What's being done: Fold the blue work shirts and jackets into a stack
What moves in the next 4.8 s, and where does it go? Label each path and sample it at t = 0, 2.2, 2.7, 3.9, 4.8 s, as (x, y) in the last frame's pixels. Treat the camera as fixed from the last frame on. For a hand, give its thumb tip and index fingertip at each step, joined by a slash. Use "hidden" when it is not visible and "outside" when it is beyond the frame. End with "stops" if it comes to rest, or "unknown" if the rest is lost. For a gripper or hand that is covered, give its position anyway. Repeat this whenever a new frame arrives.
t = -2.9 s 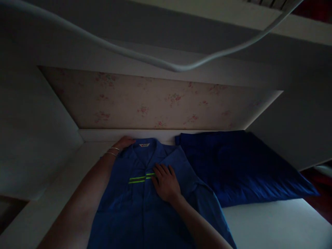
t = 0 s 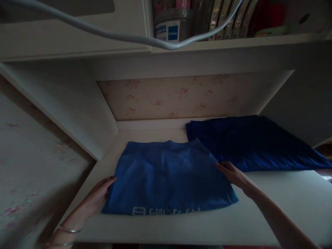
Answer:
blue short-sleeved shirt with thin yellow stripes: (169, 178) (247, 144) (247, 144) (242, 144) (226, 186)
left hand: (118, 177)/(118, 179) (153, 200)/(155, 190) (154, 200)/(157, 190) (203, 142)/(200, 146) (184, 166)/(180, 171)
right hand: (215, 164)/(218, 164) (232, 194)/(226, 184) (233, 193)/(227, 184) (276, 140)/(279, 143) (284, 177)/(286, 175)

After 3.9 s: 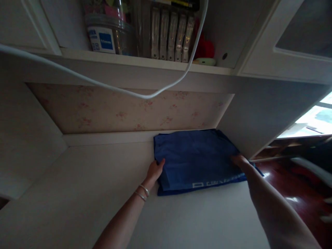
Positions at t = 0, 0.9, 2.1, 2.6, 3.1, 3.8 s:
blue short-sleeved shirt with thin yellow stripes: (198, 160) (175, 217) outside (75, 228) (82, 203) (69, 211)
left hand: (164, 159)/(163, 162) (132, 197)/(129, 202) (35, 174)/(35, 172) (89, 177)/(87, 169) (89, 166)/(88, 160) (148, 184)/(150, 179)
right hand: (227, 153)/(228, 155) (231, 190)/(233, 187) (170, 158)/(172, 153) (128, 186)/(131, 176) (159, 148)/(164, 149) (189, 169)/(188, 172)

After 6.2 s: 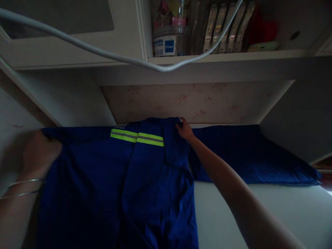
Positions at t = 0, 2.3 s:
dark blue jacket with wide reflective stripe: (127, 183) (151, 178)

